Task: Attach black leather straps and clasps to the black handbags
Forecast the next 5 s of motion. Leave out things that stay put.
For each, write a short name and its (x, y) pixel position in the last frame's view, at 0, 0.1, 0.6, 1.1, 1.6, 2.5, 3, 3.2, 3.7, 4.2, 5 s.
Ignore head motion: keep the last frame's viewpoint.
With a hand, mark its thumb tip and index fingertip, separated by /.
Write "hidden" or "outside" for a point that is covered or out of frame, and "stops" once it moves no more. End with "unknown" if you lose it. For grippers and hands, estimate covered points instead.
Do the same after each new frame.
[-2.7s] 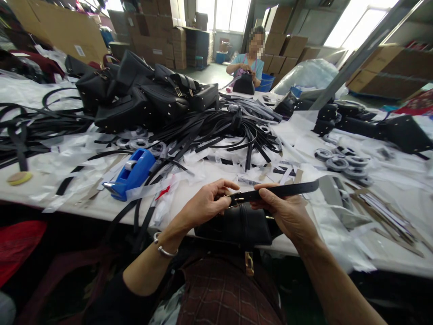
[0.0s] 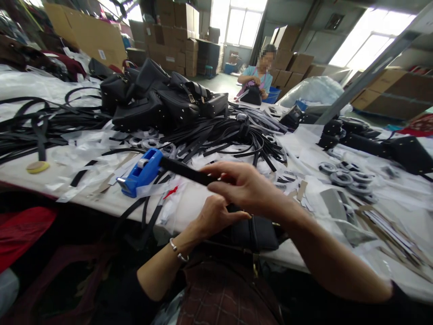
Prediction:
black leather strap with gold buckle: (220, 188) (258, 205) (253, 208) (243, 210) (238, 215) (233, 210) (232, 206) (224, 203) (212, 199) (222, 197) (224, 204)
left hand: (247, 211)/(242, 203) (248, 214)/(244, 203) (249, 215)/(242, 203) (247, 220)/(243, 206) (230, 220)/(231, 212) (226, 216)/(226, 203) (211, 197)/(206, 200) (195, 192)/(189, 195) (163, 187)/(159, 189) (189, 184)/(183, 186) (222, 201)/(217, 200)
right hand: (209, 187)/(195, 178) (240, 176)/(233, 169) (267, 205)/(274, 214) (241, 224)/(235, 190) (245, 222)/(244, 214) (245, 217)/(246, 212) (245, 214)/(243, 206) (243, 212)/(241, 206) (246, 209)/(247, 203) (252, 219)/(236, 184) (221, 209)/(218, 201)

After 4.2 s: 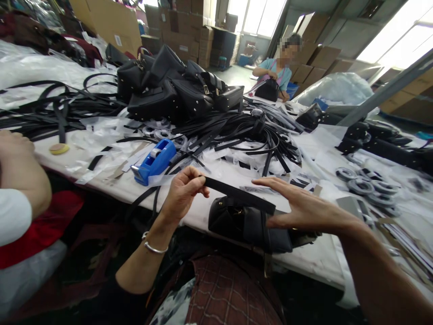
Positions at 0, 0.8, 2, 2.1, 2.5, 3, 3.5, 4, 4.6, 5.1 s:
black leather strap with gold buckle: (240, 195) (242, 202) (246, 202) (247, 202) (244, 199) (238, 199) (237, 201) stops
black handbag with gold clasp: (254, 227) (254, 227) (254, 227) (254, 227) (254, 227) (264, 228) (262, 232) (261, 230) (259, 228) (258, 230)
left hand: (207, 178)/(199, 180) (240, 199)/(234, 197) (245, 209)/(242, 208) (245, 210)/(243, 208) (239, 209)/(240, 199) (241, 206)/(242, 196) (236, 211)/(237, 201) (238, 207)/(237, 201) (239, 208)/(237, 201) (240, 212)/(239, 203)
right hand: (269, 220)/(254, 183) (239, 207)/(236, 198) (248, 212)/(244, 207) (249, 212)/(244, 209) (256, 198)/(255, 201) (244, 199)/(242, 201) (241, 194)/(241, 197) (239, 201)/(238, 204) (240, 202)/(241, 208) (243, 204)/(243, 208)

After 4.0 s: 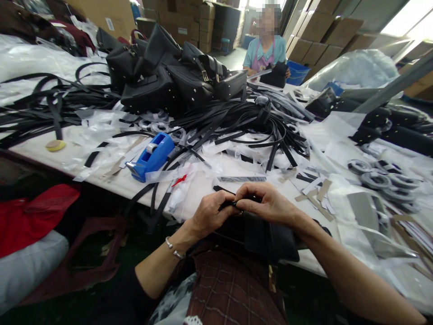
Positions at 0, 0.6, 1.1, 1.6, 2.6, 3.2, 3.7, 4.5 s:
black leather strap with gold buckle: (234, 202) (236, 202) (237, 202) (241, 202) (230, 206) (240, 208) (239, 207) (227, 207)
black handbag with gold clasp: (262, 237) (260, 234) (258, 236) (258, 235) (258, 241) (257, 231) (257, 231) (254, 240)
left hand: (238, 207)/(236, 201) (238, 209)/(236, 201) (239, 213)/(238, 203) (240, 213)/(237, 202) (229, 207)/(223, 218) (212, 197)/(202, 210) (162, 196)/(155, 209) (225, 215)/(225, 215)
right hand: (238, 203)/(237, 205) (239, 203)/(240, 210) (242, 205)/(243, 209) (247, 205)/(258, 215) (236, 217)/(226, 202) (254, 187)/(230, 188) (258, 186)/(255, 192) (230, 217)/(242, 226)

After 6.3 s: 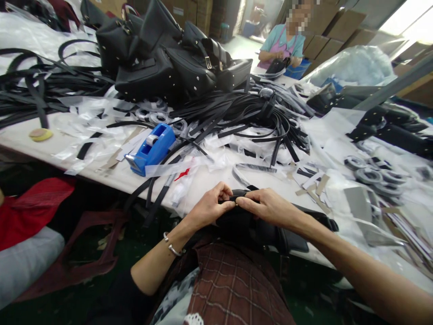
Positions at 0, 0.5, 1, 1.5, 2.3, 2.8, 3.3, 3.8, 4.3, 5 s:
black leather strap with gold buckle: (235, 198) (262, 203) (266, 205) (312, 181) (322, 204) (320, 199) (316, 189) (302, 180) (283, 178) (291, 189)
black handbag with gold clasp: (267, 229) (275, 225) (271, 228) (267, 221) stops
translucent plastic strap sleeve: (252, 167) (252, 167) (259, 180) (404, 154) (397, 193) (396, 186) (392, 192) (394, 169) (344, 181) (305, 175)
left hand: (234, 204)/(232, 197) (260, 211)/(260, 201) (260, 215)/(260, 208) (286, 197)/(281, 190) (322, 206)/(304, 200) (314, 205)/(303, 194) (304, 181)/(297, 181) (281, 176)/(274, 178) (279, 171)/(276, 180) (282, 195)/(286, 188)
right hand: (237, 200)/(252, 215) (260, 173)/(263, 183) (246, 177)/(245, 169) (389, 154)/(368, 140) (356, 193)/(321, 181) (367, 196)/(322, 182) (347, 191)/(331, 194) outside/(422, 153) (372, 169)/(360, 168) (310, 181)/(289, 191)

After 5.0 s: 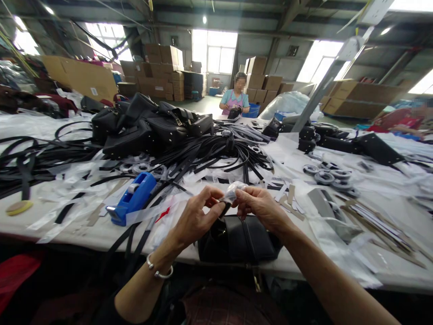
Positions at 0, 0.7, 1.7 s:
black leather strap with gold buckle: (227, 200) (226, 202) (221, 209)
right hand: (236, 191)/(235, 203) (235, 198)/(230, 200) (226, 212)/(225, 216)

